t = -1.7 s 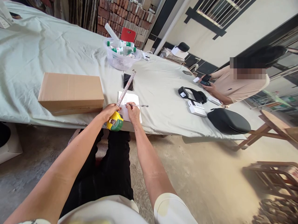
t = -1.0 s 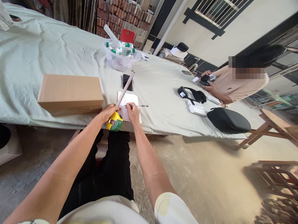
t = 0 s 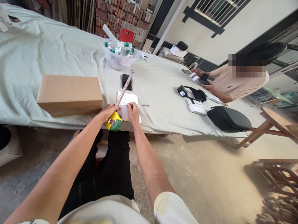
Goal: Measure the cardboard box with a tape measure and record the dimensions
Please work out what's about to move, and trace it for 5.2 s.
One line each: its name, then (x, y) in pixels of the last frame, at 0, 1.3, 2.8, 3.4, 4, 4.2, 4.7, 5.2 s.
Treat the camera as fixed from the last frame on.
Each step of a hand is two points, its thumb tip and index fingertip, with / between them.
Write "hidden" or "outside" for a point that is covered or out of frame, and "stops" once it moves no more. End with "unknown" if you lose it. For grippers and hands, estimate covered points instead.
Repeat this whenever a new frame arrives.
yellow and green tape measure: (114, 123) (114, 122) (97, 153) (31, 139) (66, 131) (64, 140) (96, 166) (97, 172)
pen: (138, 105) (139, 105) (143, 113) (112, 107) (117, 114) (117, 110) (112, 111) (111, 114)
left hand: (120, 110)/(120, 109) (121, 110)/(120, 108) (104, 134)/(104, 136) (25, 122)/(20, 121) (59, 113)/(57, 114) (63, 121)/(61, 120) (99, 138)/(97, 137) (99, 143)/(98, 140)
right hand: (129, 104)/(127, 106) (130, 104)/(128, 105) (136, 104)/(135, 103) (110, 97)/(109, 95) (112, 104)/(115, 100) (110, 101)/(114, 94) (105, 104)/(109, 97) (105, 107)/(109, 100)

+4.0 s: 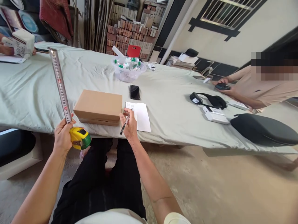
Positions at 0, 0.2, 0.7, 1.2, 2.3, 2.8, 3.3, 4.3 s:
yellow and green tape measure: (80, 138) (78, 146) (105, 173) (106, 179) (90, 178) (96, 180) (101, 176) (87, 167)
pen: (125, 123) (125, 119) (120, 120) (119, 123) (121, 120) (121, 102) (120, 101) (124, 98)
brown cardboard box: (99, 108) (99, 108) (99, 108) (99, 108) (99, 108) (98, 104) stops
left hand: (75, 122)/(74, 122) (78, 129)/(77, 128) (108, 146)/(107, 144) (108, 150)/(107, 148) (95, 151)/(95, 151) (100, 151)/(100, 151) (103, 151)/(103, 150) (93, 148)/(94, 146)
right hand: (121, 114)/(124, 110) (119, 111)/(123, 104) (114, 114)/(118, 107) (114, 117)/(117, 110) (115, 115)/(118, 107) (114, 95)/(118, 96) (114, 93)/(117, 94) (117, 90)/(116, 95)

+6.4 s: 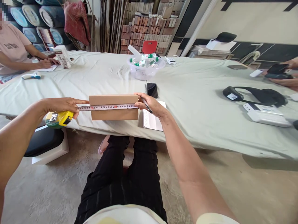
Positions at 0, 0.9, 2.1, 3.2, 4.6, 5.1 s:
yellow and green tape measure: (59, 118) (72, 129) (131, 120) (122, 125) (141, 127) (141, 127)
pen: (146, 105) (145, 115) (165, 125) (163, 126) (169, 113) (169, 114)
brown cardboard box: (114, 107) (114, 101) stops
left hand: (78, 110)/(87, 103) (87, 110)/(90, 110) (127, 110)/(129, 111) (119, 111)/(121, 115) (145, 116)/(146, 117) (145, 117)/(145, 118)
right hand: (133, 104)/(131, 96) (136, 109)/(137, 99) (164, 114)/(161, 113) (161, 115)/(158, 115) (155, 110)/(156, 111) (156, 112)/(156, 113)

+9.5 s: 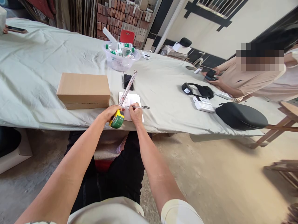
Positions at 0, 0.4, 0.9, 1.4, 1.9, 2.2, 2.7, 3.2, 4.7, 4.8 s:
yellow and green tape measure: (117, 119) (117, 119) (117, 119) (117, 120) (107, 131) (70, 153) (30, 122) (28, 117) (33, 134) (41, 136)
pen: (139, 108) (139, 107) (140, 108) (142, 108) (150, 112) (152, 112) (121, 98) (118, 100) (129, 96) (127, 94)
left hand: (123, 110)/(124, 110) (123, 110)/(124, 111) (123, 110)/(124, 110) (123, 110)/(124, 110) (116, 116)/(114, 122) (84, 134)/(82, 141) (52, 110)/(59, 102) (48, 106)/(58, 98) (57, 121)/(55, 125) (61, 119)/(60, 123)
right hand: (131, 106)/(131, 107) (131, 106)/(131, 108) (131, 106)/(131, 108) (132, 106)/(132, 108) (140, 105)/(140, 105) (146, 100)/(145, 99) (110, 90)/(112, 87) (107, 93)/(109, 92) (117, 85)/(116, 89) (117, 86)/(118, 89)

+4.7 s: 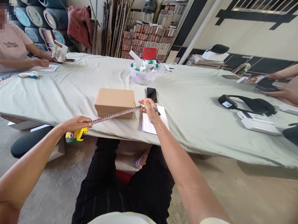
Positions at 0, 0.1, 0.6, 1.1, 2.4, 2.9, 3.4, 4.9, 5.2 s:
yellow and green tape measure: (76, 135) (82, 138) (122, 143) (120, 158) (109, 161) (72, 137) (68, 124) (109, 148) (114, 148)
pen: (154, 109) (153, 107) (137, 111) (135, 115) (138, 109) (149, 115) (138, 113) (135, 90) (134, 90)
brown cardboard box: (115, 103) (115, 103) (115, 103) (115, 103) (115, 103) (115, 103) (115, 103) (112, 93) (112, 93)
left hand: (92, 127)/(90, 130) (96, 126)/(94, 129) (121, 126)/(122, 127) (120, 139)/(119, 140) (114, 142)/(113, 143) (87, 127)/(88, 129) (83, 117)/(91, 108) (112, 132)/(113, 134) (114, 134)/(115, 133)
right hand: (143, 99)/(141, 102) (143, 99)/(143, 102) (129, 104)/(134, 102) (129, 107)/(133, 104) (133, 103)/(132, 105) (143, 104)/(139, 105) (130, 106)/(132, 103) (128, 84)/(131, 89) (129, 85)/(131, 89)

